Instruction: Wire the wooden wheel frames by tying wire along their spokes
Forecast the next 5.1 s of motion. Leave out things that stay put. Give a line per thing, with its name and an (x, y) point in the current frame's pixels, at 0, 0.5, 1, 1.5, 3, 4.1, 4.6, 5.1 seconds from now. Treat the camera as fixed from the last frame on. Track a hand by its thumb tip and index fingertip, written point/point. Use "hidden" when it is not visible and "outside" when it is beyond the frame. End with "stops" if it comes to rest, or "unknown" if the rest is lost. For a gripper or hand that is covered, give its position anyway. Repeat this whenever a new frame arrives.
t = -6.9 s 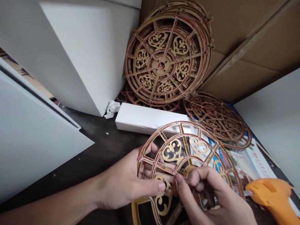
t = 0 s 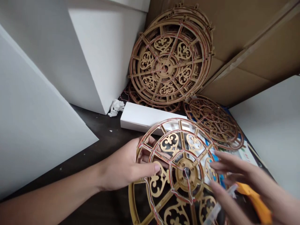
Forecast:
wooden wheel frame with red and white wire: (186, 173) (179, 160) (179, 160) (179, 160) (177, 159) (179, 161) (179, 161) (181, 159)
left hand: (173, 169)/(162, 154) (170, 162)/(161, 145) (169, 170)/(162, 146) (167, 173)/(162, 145) (166, 176)/(162, 149) (168, 177)/(162, 150) (168, 179)/(161, 151) (170, 175)/(166, 148)

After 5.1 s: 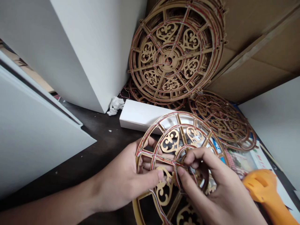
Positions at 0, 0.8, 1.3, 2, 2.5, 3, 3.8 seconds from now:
wooden wheel frame with red and white wire: (187, 165) (186, 165) (188, 164) (187, 164) (189, 165) (194, 166) (190, 164)
left hand: (174, 184)/(170, 152) (173, 187)/(164, 154) (177, 172)/(164, 151) (179, 179)/(169, 154) (176, 174)/(164, 152) (170, 172)/(164, 148) (172, 177)/(166, 154)
right hand: (181, 166)/(187, 166) (176, 165)/(191, 170) (184, 167)/(189, 169) (183, 167)/(190, 167) (178, 167)/(185, 167) (190, 173)/(193, 170) (180, 165)/(188, 165)

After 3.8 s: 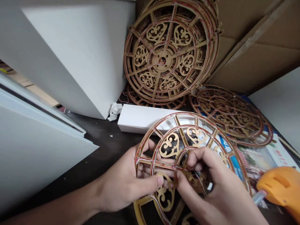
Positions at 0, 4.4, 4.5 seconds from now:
wooden wheel frame with red and white wire: (189, 166) (184, 132) (184, 133)
left hand: (170, 180)/(163, 157) (160, 178)/(158, 146) (160, 178)/(159, 146)

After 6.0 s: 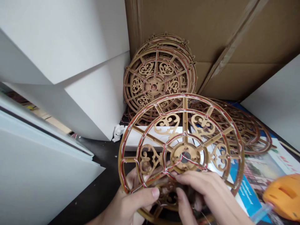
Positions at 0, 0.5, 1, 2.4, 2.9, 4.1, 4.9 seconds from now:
wooden wheel frame with red and white wire: (185, 157) (187, 160) (188, 163) (196, 179) (194, 178) (194, 177) (187, 160)
left hand: (163, 190)/(168, 157) (168, 193)/(171, 167) (168, 193)/(170, 164) (149, 197)/(156, 166) (151, 190)/(156, 162) (150, 185)/(160, 158) (149, 176)/(156, 160)

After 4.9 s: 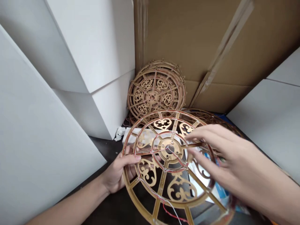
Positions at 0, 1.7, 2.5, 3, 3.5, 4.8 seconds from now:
left hand: (143, 160)/(149, 149) (152, 187)/(158, 152) (151, 179)/(156, 157) (147, 164)/(158, 152) (144, 196)/(156, 169) (157, 174)/(167, 168)
right hand: (194, 149)/(188, 142) (193, 188)/(176, 180) (197, 183)/(191, 165) unknown

